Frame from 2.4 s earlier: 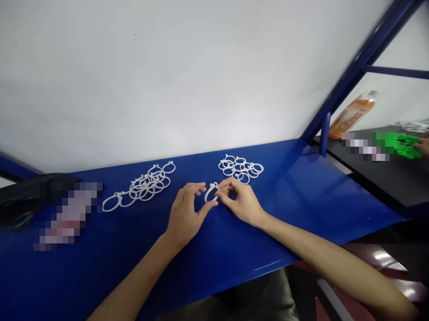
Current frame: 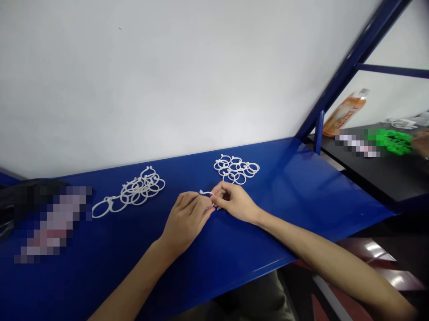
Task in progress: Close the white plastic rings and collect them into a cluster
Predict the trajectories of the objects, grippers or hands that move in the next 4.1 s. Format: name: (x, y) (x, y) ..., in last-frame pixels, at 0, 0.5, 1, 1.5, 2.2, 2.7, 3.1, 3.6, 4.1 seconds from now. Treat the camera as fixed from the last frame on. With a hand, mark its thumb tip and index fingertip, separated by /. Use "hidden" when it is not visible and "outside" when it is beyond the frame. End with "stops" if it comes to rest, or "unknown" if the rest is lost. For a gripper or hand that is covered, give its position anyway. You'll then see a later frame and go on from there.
white plastic ring: (208, 199) (208, 201) (207, 199) (212, 207) (221, 187) (227, 175) hidden hidden hidden
white plastic ring: hidden hidden hidden hidden hidden (163, 181) (204, 190) (204, 197) (206, 196)
left hand: (212, 206)/(212, 207) (204, 197)/(205, 200) (204, 194)/(200, 201) (206, 199)/(200, 199) (178, 186)/(178, 181) (168, 186)/(168, 187) (205, 202)/(208, 203) (199, 193)/(201, 193) (203, 195)/(204, 195)
right hand: (210, 197)/(212, 198) (213, 197)/(213, 197) (209, 202)/(206, 191) (211, 200)/(212, 202) (223, 180)/(219, 181) (226, 168)/(224, 164) (210, 193)/(208, 191) (209, 199)/(209, 200) (203, 207)/(210, 206)

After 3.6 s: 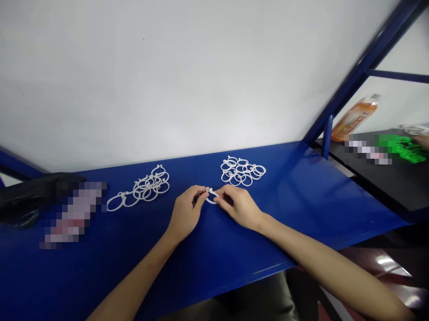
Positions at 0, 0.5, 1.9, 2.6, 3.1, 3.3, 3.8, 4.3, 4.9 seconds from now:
white plastic ring: (212, 196) (214, 195) (258, 170) (257, 183) (257, 183) (257, 183) (257, 183) hidden hidden
white plastic ring: hidden hidden hidden (178, 184) (211, 197) (218, 197) (218, 213) (228, 190) (245, 178)
left hand: (206, 192)/(208, 193) (210, 194)/(211, 194) (172, 186)/(169, 180) (175, 176)/(173, 178) (203, 192)/(199, 202) (212, 198)/(208, 207) (217, 206)/(213, 210) (211, 199)/(212, 193) (212, 201)/(214, 201)
right hand: (216, 199)/(216, 199) (211, 206)/(218, 205) (259, 164)/(256, 164) (247, 169)/(244, 169) (212, 200)/(214, 203) (219, 191)/(213, 193) (221, 207)/(212, 207) (229, 183)/(228, 184) (248, 170)/(247, 172)

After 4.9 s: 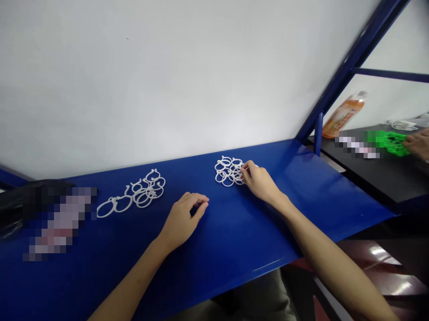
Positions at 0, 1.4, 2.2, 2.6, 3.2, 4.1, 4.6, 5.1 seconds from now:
white plastic ring: hidden (178, 196) (202, 203) (209, 212) (238, 162) (249, 157) hidden hidden
white plastic ring: hidden hidden (172, 191) (172, 191) (172, 191) (182, 188) (205, 191) (208, 199)
left hand: (205, 202)/(208, 202) (187, 195)/(186, 186) (200, 194)/(198, 192) (204, 201)/(201, 198) (183, 188)/(178, 182) (184, 194)/(184, 195) (208, 204)/(210, 205) (202, 195)/(198, 191)
right hand: (242, 170)/(241, 172) (251, 159)/(249, 161) (206, 206)/(205, 197) (211, 204)/(206, 206) (239, 156)/(234, 158) (246, 152)/(244, 154) (210, 195)/(208, 196) (212, 202)/(213, 203)

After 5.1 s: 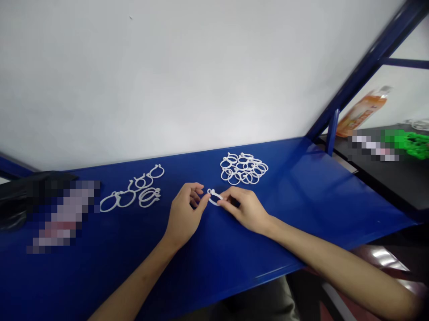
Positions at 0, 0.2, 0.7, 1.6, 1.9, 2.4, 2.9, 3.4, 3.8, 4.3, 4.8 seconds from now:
white plastic ring: (215, 198) (218, 197) (216, 207) (216, 207) (217, 214) (248, 148) (245, 151) hidden hidden hidden hidden
white plastic ring: (156, 172) (156, 172) (156, 172) (156, 172) (156, 172) (157, 172) (176, 177) (192, 180) (213, 196) (217, 214) (233, 190)
left hand: (207, 194)/(203, 189) (212, 197)/(209, 191) (213, 198)/(210, 198) (209, 198)/(211, 199) (211, 201)/(212, 205) (179, 182)/(165, 171) (187, 184)/(180, 175) (196, 187)/(195, 189) (209, 197)/(208, 193) (207, 201)/(213, 200) (182, 186)/(177, 177)
right hand: (218, 202)/(219, 202) (216, 211)/(221, 210) (219, 202)/(217, 199) (221, 203)/(220, 206) (222, 210)/(217, 215) (247, 146)/(244, 148) (240, 149)/(239, 152) (227, 165)/(225, 167) (215, 191)/(213, 198) (217, 205)/(220, 212) (232, 183)/(229, 185)

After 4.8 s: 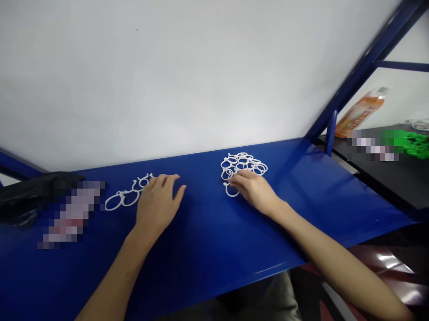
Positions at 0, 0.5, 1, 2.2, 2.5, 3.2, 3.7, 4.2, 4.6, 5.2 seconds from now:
white plastic ring: (232, 189) (241, 186) stops
white plastic ring: hidden hidden (176, 191) (199, 190) (212, 200) (213, 199) (216, 212) (227, 165) (223, 168) (220, 169)
white plastic ring: hidden hidden hidden hidden (174, 192) (174, 192) (174, 192) (176, 191) (184, 198) (216, 208)
left hand: (183, 186)/(178, 177) (172, 192)/(172, 187) (181, 193)/(181, 187) (198, 189)/(198, 183) (210, 197)/(206, 193) (209, 196)/(201, 200) (214, 205)/(208, 208) (176, 191)/(180, 183) (185, 194)/(193, 193) (211, 203)/(208, 197)
right hand: (232, 183)/(228, 185) (244, 175)/(243, 175) (238, 186)/(240, 182) (237, 179)/(233, 176) (218, 200)/(213, 192) (217, 200)/(214, 194) (218, 205)/(212, 208) (231, 164)/(228, 162) (231, 163)/(231, 165) (217, 200)/(214, 203)

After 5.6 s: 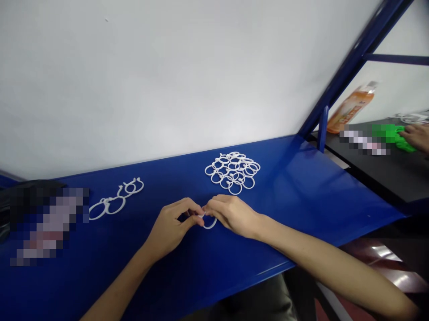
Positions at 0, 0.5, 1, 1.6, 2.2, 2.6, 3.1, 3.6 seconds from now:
white plastic ring: (209, 219) (247, 166) (246, 164) hidden hidden hidden hidden hidden
white plastic ring: (130, 187) hidden hidden (199, 196) (204, 209) (205, 215) (205, 220) (207, 211)
left hand: (202, 213)/(200, 218) (154, 189)/(149, 180) (158, 190)/(152, 182) (194, 203)/(190, 202) (203, 203)/(205, 198) (198, 205)/(197, 209) (196, 207)/(196, 205) (198, 205)/(197, 203)
right hand: (207, 211)/(204, 216) (246, 163)/(242, 161) (243, 165)/(243, 164) (205, 202)/(203, 189) (202, 206)/(206, 206) (203, 211)/(205, 215) (202, 212)/(203, 215) (206, 204)/(201, 205)

